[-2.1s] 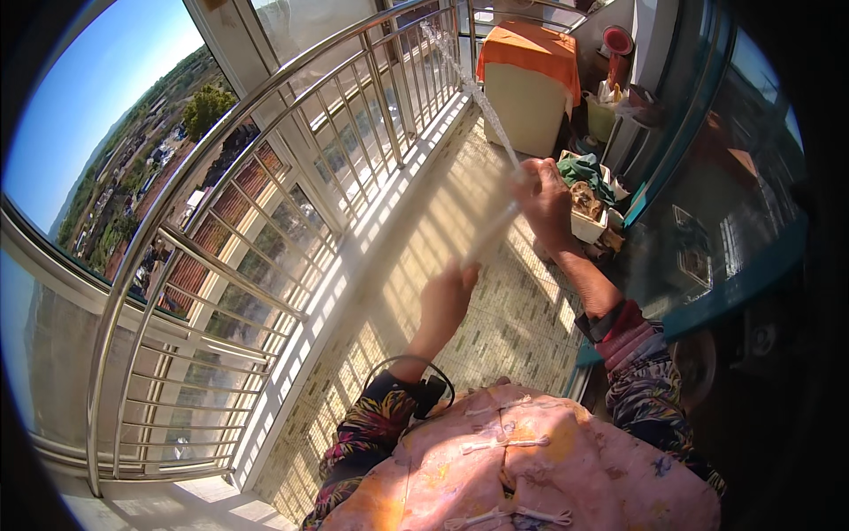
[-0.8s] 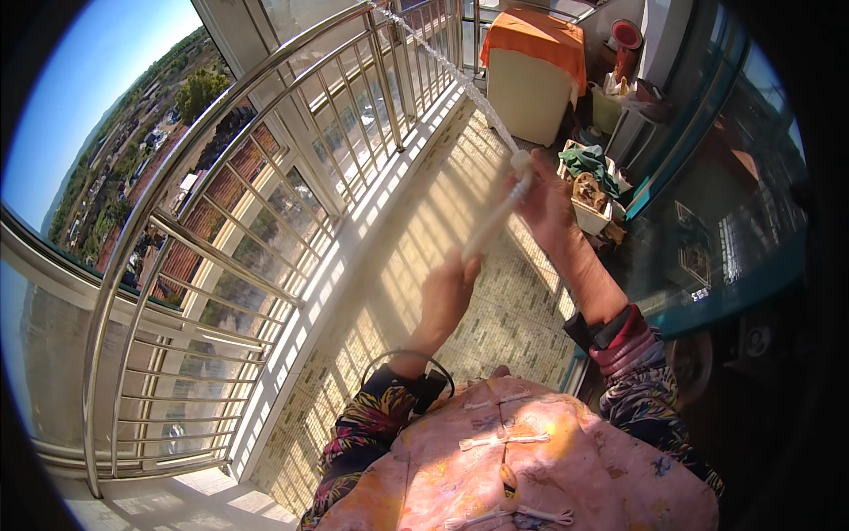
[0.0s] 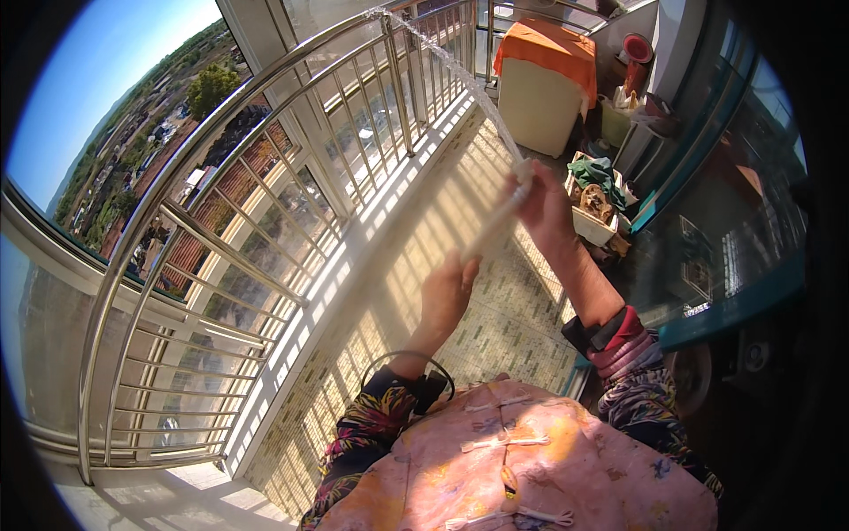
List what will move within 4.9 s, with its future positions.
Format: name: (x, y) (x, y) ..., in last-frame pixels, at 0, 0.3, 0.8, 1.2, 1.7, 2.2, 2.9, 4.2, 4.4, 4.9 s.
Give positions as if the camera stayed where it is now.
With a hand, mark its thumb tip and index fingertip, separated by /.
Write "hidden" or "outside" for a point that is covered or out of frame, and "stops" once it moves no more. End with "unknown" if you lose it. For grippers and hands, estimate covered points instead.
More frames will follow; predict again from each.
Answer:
white water hose: (494, 227) (493, 231) (481, 288) (457, 298) (520, 282) (496, 304) (428, 293) (419, 253) (433, 256) (445, 236)
left hand: (478, 260)/(459, 267) (478, 263)/(466, 273) (474, 305)/(462, 329) (450, 319)/(440, 343) (517, 302)/(509, 318) (435, 410)/(435, 427) (392, 401)/(391, 418) (380, 399)/(383, 381) (382, 400)/(385, 382) (404, 375)/(407, 392)
right hand: (538, 163)/(524, 165) (534, 165)/(522, 174) (522, 219)/(514, 228) (490, 229)/(478, 239) (573, 187)/(563, 200) (579, 171)/(564, 189) (510, 146)/(496, 164) (494, 155)/(487, 163) (506, 137)/(498, 154) (556, 16)/(538, 36)

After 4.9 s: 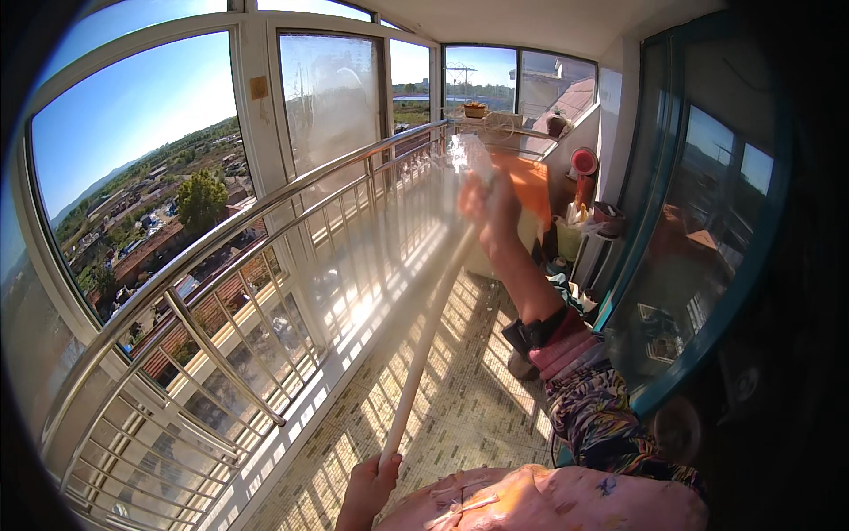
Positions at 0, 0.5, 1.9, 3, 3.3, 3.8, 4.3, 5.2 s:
white water hose: (427, 340) (417, 385) (465, 399) (432, 396) (452, 398) (426, 390) (430, 383) (429, 407)
left hand: (396, 458)/(398, 475) (400, 455)/(404, 472) (450, 457)/(453, 465) (401, 454)/(402, 458) (421, 444)/(423, 453) (407, 438)/(408, 448) (414, 439)/(415, 450) (449, 314)/(451, 321)
right hand: (502, 166)/(490, 184) (479, 250)/(474, 267) (505, 293)/(502, 307) (492, 309)/(485, 317) (512, 320)/(505, 329) (475, 318)/(463, 324) (473, 309)/(461, 314) (449, 304)/(439, 310)

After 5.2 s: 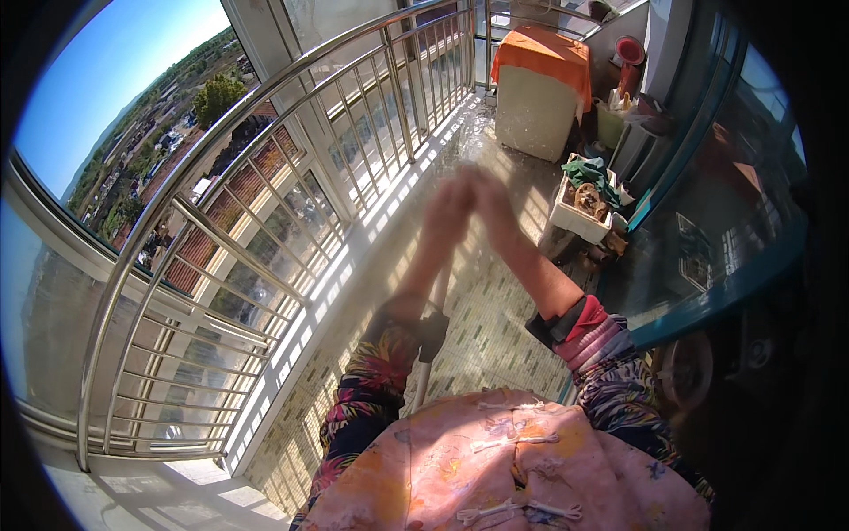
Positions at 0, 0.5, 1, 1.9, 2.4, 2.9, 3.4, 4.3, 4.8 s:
white water hose: (440, 289) (499, 274) (453, 251) (392, 212) (387, 206) (381, 197) (355, 211) (300, 429) outside
left hand: (465, 182)/(469, 190) (526, 174)/(526, 180) (463, 130)/(470, 137) (394, 110)/(400, 114) (374, 105)/(381, 107) (371, 95)/(378, 98) (343, 118)/(351, 117) (259, 366)/(264, 365) (226, 523)/(234, 522)
right hand: (466, 171)/(456, 177) (527, 173)/(515, 180) (602, 305)/(599, 303) (606, 416)/(603, 415) (607, 416)/(605, 416) (607, 425)/(607, 426) (612, 412)/(607, 415) (587, 334)/(584, 341) (528, 309)/(529, 317)

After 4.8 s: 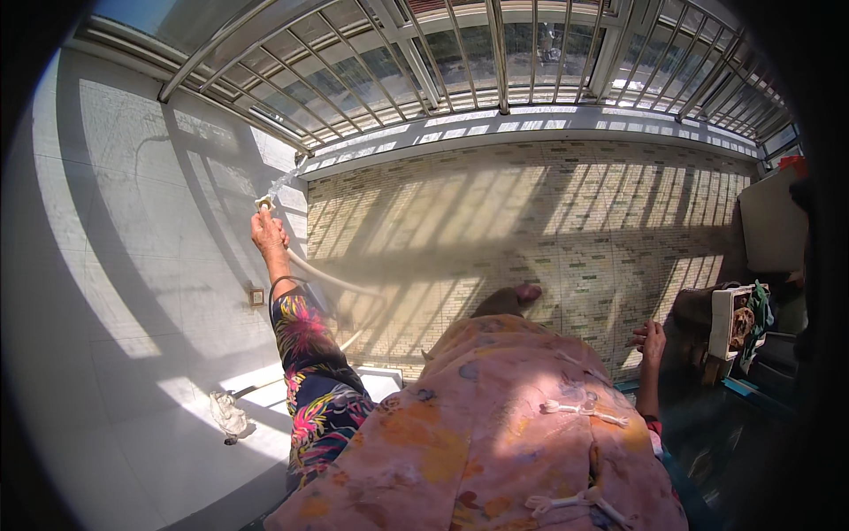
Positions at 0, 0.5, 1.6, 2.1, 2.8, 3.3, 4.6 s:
white water hose: (316, 272) (355, 214) (445, 127) (407, 116) (327, 250) (304, 274) (556, 120)
left hand: (263, 206)/(269, 210) (345, 139)/(349, 148) (444, 121)/(441, 130) (407, 113)/(404, 123) (277, 166)/(282, 177) (232, 200)/(238, 208) (602, 68)/(597, 79)
right hand: (652, 319)/(644, 323) (657, 348)/(649, 350) (650, 409)/(641, 408) (669, 377)/(659, 379) (666, 342)/(657, 347) (660, 352)/(651, 358) (665, 415)/(654, 412)

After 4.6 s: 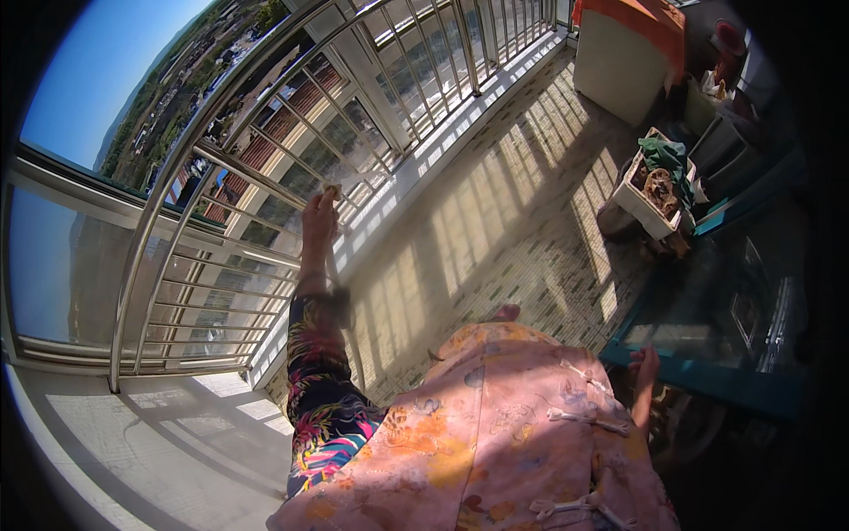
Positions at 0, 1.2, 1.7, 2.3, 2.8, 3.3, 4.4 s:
white water hose: (333, 265) (376, 178) (380, 180) (363, 205) (322, 249) (314, 371) (343, 181)
left hand: (330, 189)/(336, 198) (387, 51)/(398, 54) (388, 53)/(401, 54) (369, 82)/(381, 82) (316, 130)/(326, 133) (288, 177)/(296, 185) (352, 57)/(368, 60)
right hand: (653, 342)/(642, 348) (644, 395)/(632, 396) (631, 415)/(618, 415) (622, 433)/(609, 433) (631, 419)/(617, 420) (630, 412)/(616, 415) (622, 420)/(608, 418)

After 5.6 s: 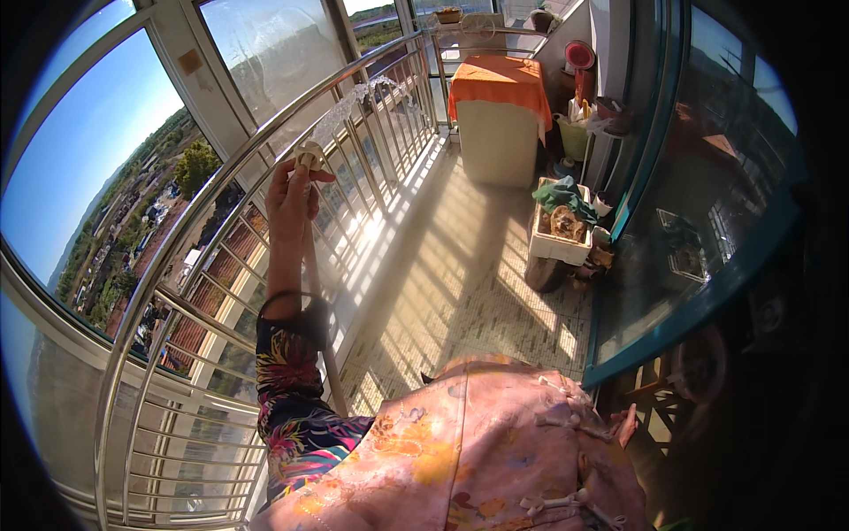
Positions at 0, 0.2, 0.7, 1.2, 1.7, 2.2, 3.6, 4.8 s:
white water hose: (312, 272) (287, 247) (298, 251) (311, 253) (316, 259) (310, 262) (283, 291) (301, 281)
left hand: (298, 166)/(309, 160) (275, 130)/(288, 128) (292, 133)/(303, 136) (306, 139)/(317, 141) (310, 142)/(319, 140) (305, 148)/(314, 150) (292, 170)/(294, 180) (311, 174)/(316, 184)
right hand: (636, 404)/(624, 413) (640, 411)/(627, 421) (638, 423)/(624, 434) (634, 439)/(620, 448) (635, 439)/(620, 449) (636, 440)/(620, 451) (638, 415)/(623, 430) (637, 421)/(623, 436)

